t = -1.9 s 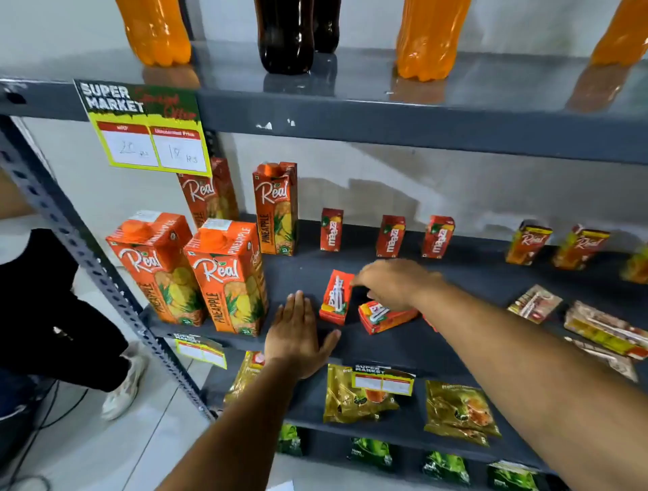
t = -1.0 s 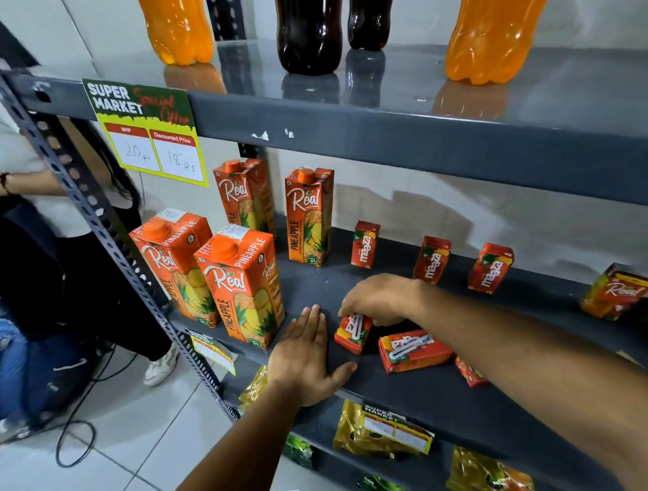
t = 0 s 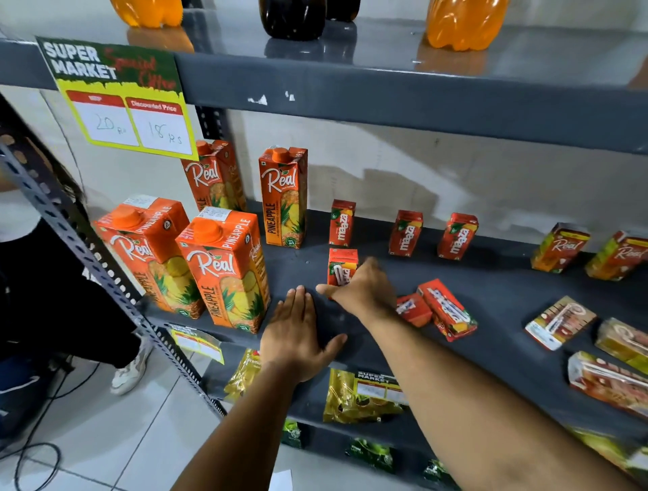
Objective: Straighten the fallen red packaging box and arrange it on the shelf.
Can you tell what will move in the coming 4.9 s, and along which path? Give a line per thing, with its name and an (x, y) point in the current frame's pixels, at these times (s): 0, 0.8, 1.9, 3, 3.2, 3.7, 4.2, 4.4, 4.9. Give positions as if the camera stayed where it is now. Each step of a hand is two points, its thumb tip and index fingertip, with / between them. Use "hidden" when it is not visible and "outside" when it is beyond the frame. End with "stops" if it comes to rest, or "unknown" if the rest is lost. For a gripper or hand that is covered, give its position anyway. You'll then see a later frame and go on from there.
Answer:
small red Maaza juice box: (410, 310) (410, 310) (410, 310) (410, 310) (410, 310) (392, 322) (406, 284) (412, 284) (410, 291)
small red Maaza juice box: (447, 309) (447, 309) (447, 306) (474, 296) stops
right hand: (316, 283)/(360, 267) (364, 274)/(341, 256) (439, 335)/(457, 322) (475, 288)/(485, 268) (461, 274)/(487, 271) (414, 331)/(384, 300) (389, 294)/(418, 281) (385, 289)/(422, 289) (403, 284)/(420, 272)

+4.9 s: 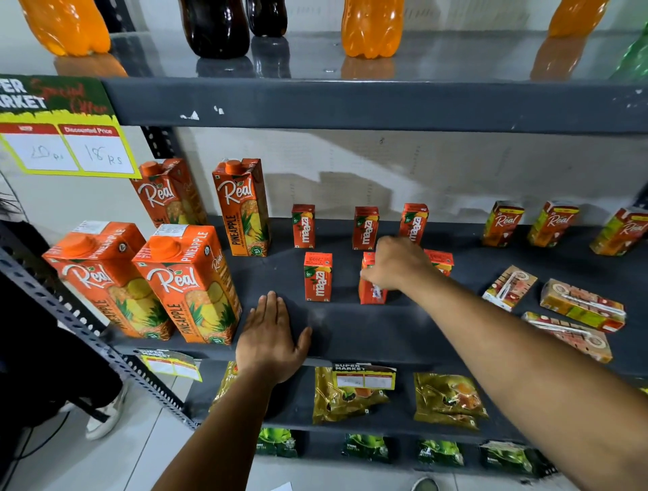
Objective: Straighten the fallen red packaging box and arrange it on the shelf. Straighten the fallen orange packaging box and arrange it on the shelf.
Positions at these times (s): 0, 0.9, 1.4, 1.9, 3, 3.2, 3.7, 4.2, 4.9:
small orange Real juice box: (582, 305) (582, 305) (582, 305) (596, 305) (617, 282) stops
small orange Real juice box: (569, 336) (569, 336) (569, 336) (569, 336) (569, 336) (569, 336) (567, 337) outside outside
left hand: (308, 325)/(277, 293) (307, 327)/(276, 298) (467, 348)/(443, 315) (500, 342)/(459, 310) (505, 343)/(462, 309) (496, 341)/(461, 309) (490, 339)/(460, 308) (499, 340)/(460, 309) (488, 336)/(460, 306)
right hand: (365, 274)/(380, 262) (440, 249)/(400, 218) (605, 289)/(599, 256) (620, 328)/(609, 303) (609, 276)/(601, 249) (593, 268)/(598, 252) (583, 357)/(564, 311) outside outside

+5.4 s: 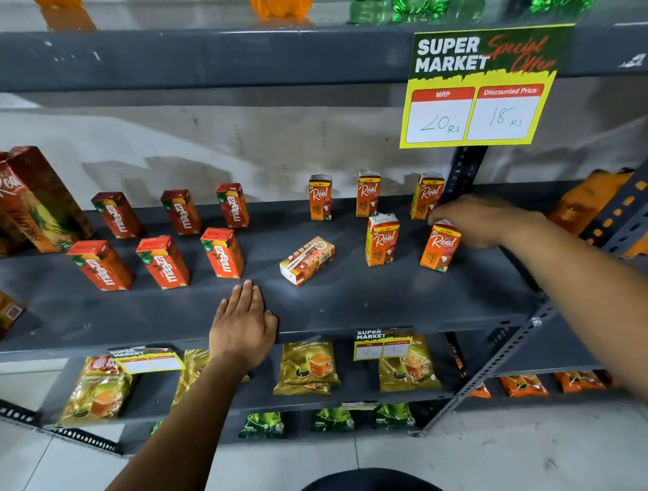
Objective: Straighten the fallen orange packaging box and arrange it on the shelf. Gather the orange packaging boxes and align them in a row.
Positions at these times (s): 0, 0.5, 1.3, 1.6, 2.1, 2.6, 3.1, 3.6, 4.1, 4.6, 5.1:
small orange Real juice box: (382, 240) (382, 240) (382, 240) (382, 240) (382, 240) (382, 240) (382, 240) (382, 240) (382, 240) (378, 239) (394, 265)
small orange Real juice box: (440, 246) (418, 236) (418, 236) (418, 236) (418, 236) (418, 236) (418, 236) (443, 240) (411, 233) (403, 235) (423, 262)
small orange Real juice box: (307, 260) (307, 260) (300, 260) (310, 246) (307, 251) (311, 253) (315, 247) (314, 248) (340, 241) (351, 242) (365, 267)
left hand: (269, 307)/(253, 281) (269, 307)/(254, 281) (268, 308)/(255, 281) (268, 307)/(254, 280) (268, 308)/(254, 280) (268, 308)/(253, 280) (294, 301)/(272, 270) (324, 279)/(311, 241) (345, 267)/(339, 245) (368, 268)/(352, 247) (388, 300)/(365, 267)
right hand: (450, 237)/(431, 226) (406, 246)/(381, 218) (307, 266)/(296, 244) (293, 255)/(323, 241) (286, 228)/(328, 215) (317, 243)/(296, 232) (413, 223)/(422, 178) (436, 276)/(443, 239) (402, 264)/(397, 239) (384, 271)/(388, 238) (402, 298)/(402, 266)

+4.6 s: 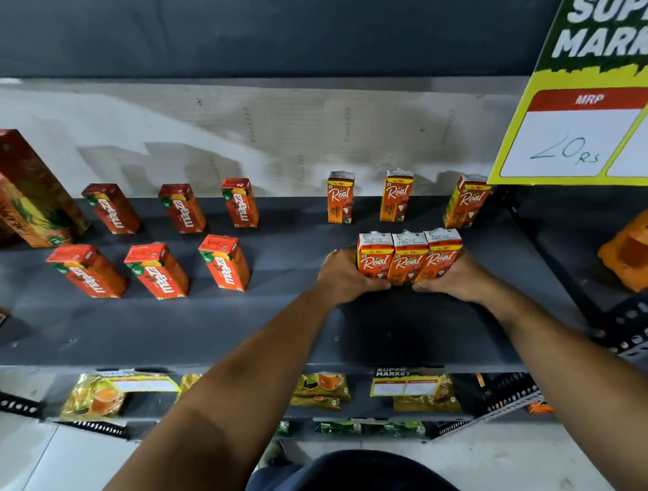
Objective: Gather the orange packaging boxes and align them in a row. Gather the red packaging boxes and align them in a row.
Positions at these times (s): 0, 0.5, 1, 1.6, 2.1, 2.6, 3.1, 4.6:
small red Maaza juice box: (88, 271) (88, 271) (88, 271) (88, 271) (88, 271) (88, 271) (88, 271) (125, 286)
small red Maaza juice box: (157, 270) (157, 270) (157, 270) (157, 270) (157, 270) (157, 270) (157, 270) (161, 286)
small red Maaza juice box: (225, 262) (225, 262) (225, 262) (225, 262) (225, 262) (225, 262) (225, 262) (199, 285)
small orange Real juice box: (407, 257) (427, 293) (435, 322) (434, 322) (431, 319) (433, 321) (433, 321) hidden
small orange Real juice box: (438, 255) (460, 291) (464, 313) (462, 312) stops
small orange Real juice box: (375, 257) (389, 290) (392, 318) (392, 318) (390, 315) (390, 322) stops
left hand: (393, 289)/(375, 260) (417, 334)/(388, 286) (422, 359)/(390, 312) (420, 358)/(389, 308) (416, 358)/(389, 308) (382, 385)/(335, 282) (161, 354)/(130, 328) (135, 313)/(136, 282)
right hand: (412, 295)/(417, 250) (432, 330)/(434, 290) (437, 352)/(437, 325) (439, 355)/(437, 319) (439, 359)/(437, 318) (498, 397)/(559, 320) (346, 427)/(346, 420) (167, 321)/(178, 278)

